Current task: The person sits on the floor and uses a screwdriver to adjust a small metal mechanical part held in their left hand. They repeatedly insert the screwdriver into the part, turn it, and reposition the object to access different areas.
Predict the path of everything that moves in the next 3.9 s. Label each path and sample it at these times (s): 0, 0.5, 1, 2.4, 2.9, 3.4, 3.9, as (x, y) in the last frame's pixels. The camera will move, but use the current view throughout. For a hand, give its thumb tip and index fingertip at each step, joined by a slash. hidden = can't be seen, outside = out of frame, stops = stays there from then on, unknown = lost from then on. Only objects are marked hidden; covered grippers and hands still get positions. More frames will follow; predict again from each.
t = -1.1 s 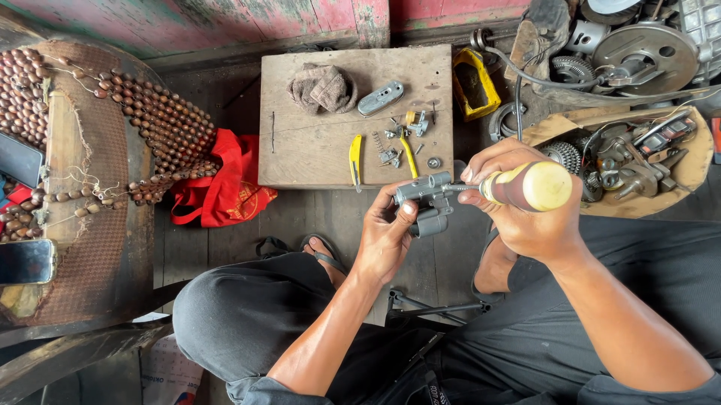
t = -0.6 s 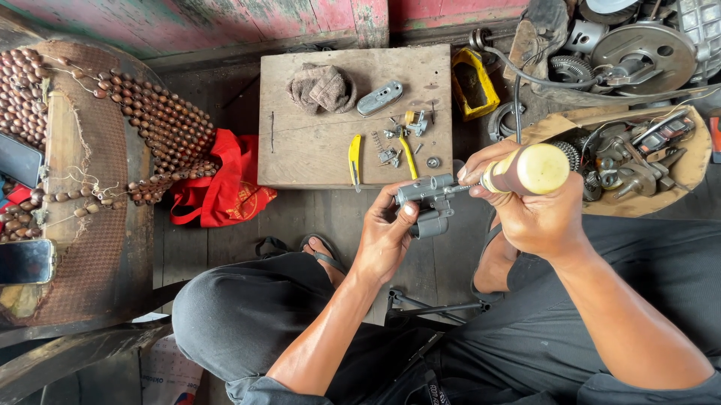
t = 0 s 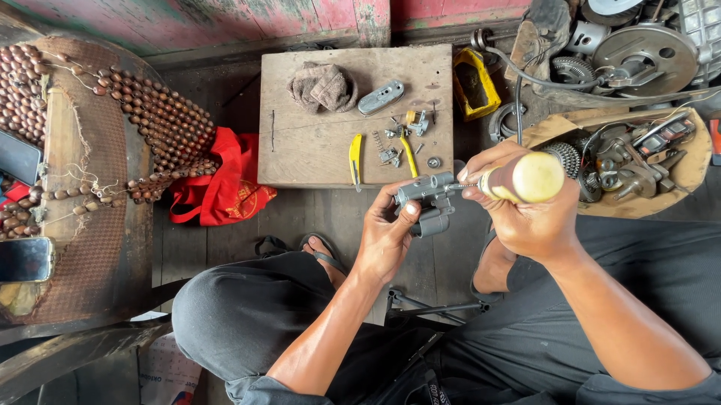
right hand: (465, 185)/(479, 192) (473, 177)/(471, 174) (463, 187)/(484, 177) (453, 188)/(469, 179) (452, 194)/(474, 184) (458, 186)/(476, 185) (463, 182)/(471, 190)

